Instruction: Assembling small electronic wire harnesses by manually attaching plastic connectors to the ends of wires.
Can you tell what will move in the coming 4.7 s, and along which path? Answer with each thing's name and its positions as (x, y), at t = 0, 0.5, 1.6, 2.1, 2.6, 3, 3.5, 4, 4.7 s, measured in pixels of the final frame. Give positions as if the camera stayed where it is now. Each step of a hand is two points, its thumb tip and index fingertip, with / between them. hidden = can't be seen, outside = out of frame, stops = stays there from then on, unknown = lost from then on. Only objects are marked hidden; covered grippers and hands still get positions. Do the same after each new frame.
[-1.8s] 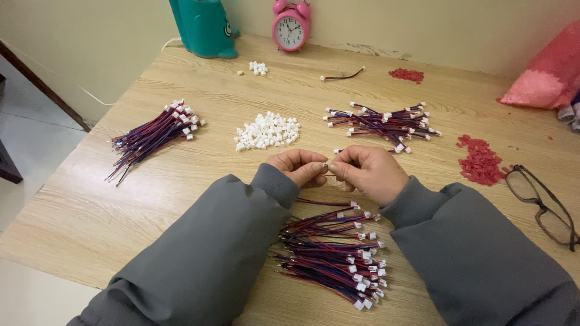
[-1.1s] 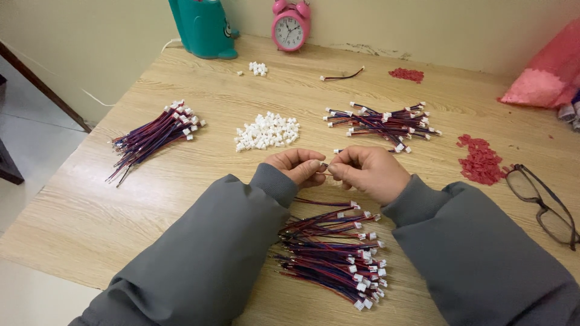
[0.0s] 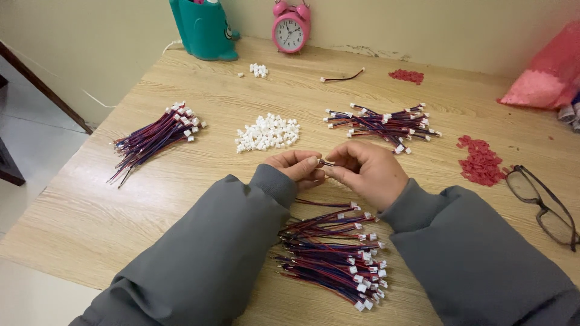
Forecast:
red, blue and black wire harness: (349, 169) (347, 170) (349, 160) (347, 178) (348, 182) (347, 183) stops
small white plastic connector: (320, 162) (319, 162) (316, 154) (325, 166) (324, 170) stops
left hand: (316, 161)/(318, 157) (312, 158)/(312, 151) (311, 154)/(312, 147) (321, 163)/(321, 150) (323, 168)/(323, 152) stops
right hand: (331, 170)/(330, 158) (327, 162)/(329, 162) (334, 157)/(332, 159) (338, 168)/(334, 172) (336, 170)/(336, 174) (333, 173)/(335, 180) (336, 180)/(335, 182) (334, 178)/(336, 182) (328, 181)/(331, 183)

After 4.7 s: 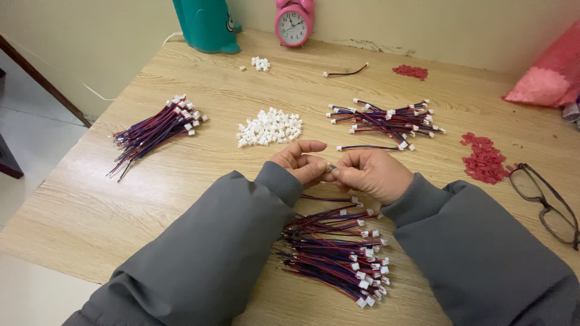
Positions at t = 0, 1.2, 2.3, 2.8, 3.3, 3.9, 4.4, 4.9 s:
red, blue and black wire harness: (348, 181) (349, 181) (348, 181) (348, 181) (349, 182) (348, 179) (349, 179) (352, 169)
left hand: (326, 164)/(324, 146) (326, 165)/(325, 147) (324, 163)/(326, 156) (324, 163)/(329, 159) (324, 165)/(328, 160) (325, 163)/(329, 157) (326, 165)/(330, 159) (319, 159)/(322, 153)
right hand: (330, 176)/(333, 177) (333, 175)/(332, 177) (333, 169)/(341, 178) (333, 170)/(341, 181) (334, 174)/(338, 178) (333, 175)/(335, 171) (333, 175)/(335, 177) (327, 169)/(329, 158)

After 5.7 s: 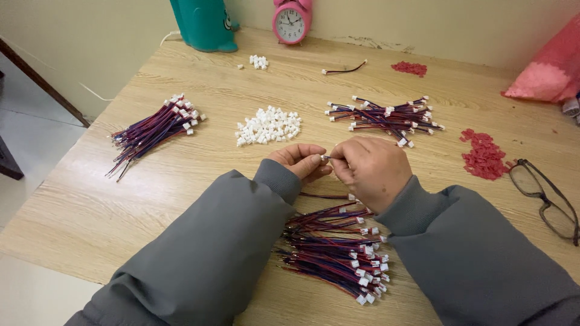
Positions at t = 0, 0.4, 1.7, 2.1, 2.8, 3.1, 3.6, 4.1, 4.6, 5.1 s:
right hand: (336, 158)/(341, 160) (330, 157)/(342, 156) (335, 158)/(341, 161) (334, 159)/(342, 162) (335, 158)/(343, 163) (332, 160)/(340, 161) (338, 162)/(338, 165) (337, 162)/(335, 165) (335, 162)/(334, 162) (330, 161)/(328, 162)

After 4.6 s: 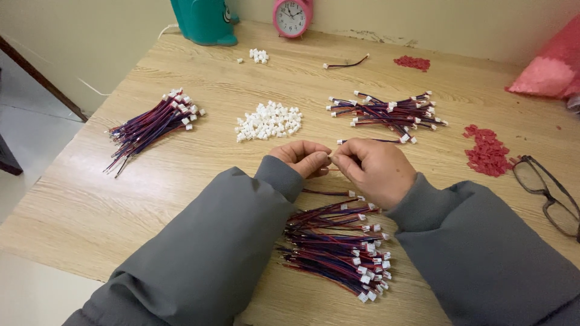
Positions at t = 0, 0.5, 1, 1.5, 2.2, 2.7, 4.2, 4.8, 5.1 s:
red, blue and black wire harness: (353, 166) (351, 159) (351, 155) (352, 153) (353, 157) (371, 132) (355, 130) stops
small white plastic connector: (329, 157) (321, 153) (319, 151) (319, 151) (321, 153) (334, 116) stops
red, blue and black wire harness: (323, 193) (323, 193) (323, 193) (323, 193) (323, 193) (323, 193) (349, 156) (355, 163) (357, 164)
left hand: (326, 154)/(326, 151) (316, 148)/(320, 147) (314, 147)/(317, 144) (314, 148)/(316, 142) (316, 150)/(315, 143) (306, 141)/(304, 131) (311, 158)/(314, 158) (320, 150)/(321, 146) (322, 156)/(321, 153)
right hand: (337, 158)/(336, 158) (331, 157)/(330, 158) (331, 158)/(333, 160) (336, 153)/(340, 156) (332, 153)/(337, 159) (366, 137)/(361, 121) (384, 151)/(386, 141) (342, 156)/(342, 162) (344, 156)/(344, 162)

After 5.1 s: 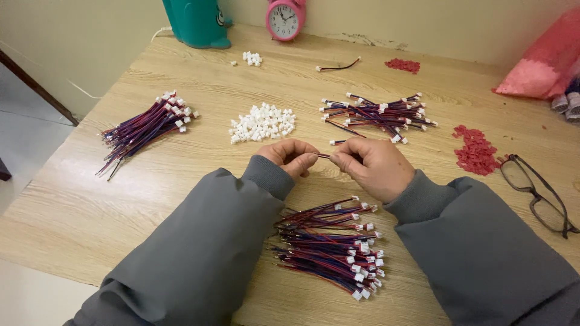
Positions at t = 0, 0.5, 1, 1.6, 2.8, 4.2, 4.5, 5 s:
left hand: (315, 156)/(314, 153) (315, 149)/(315, 148) (318, 156)/(318, 154) (280, 139)/(279, 131) (311, 151)/(310, 146) (312, 151)/(320, 152) stops
right hand: (336, 155)/(336, 161) (331, 153)/(331, 147) (333, 163)/(333, 162) (335, 165)/(335, 170) (339, 160)/(338, 164) stops

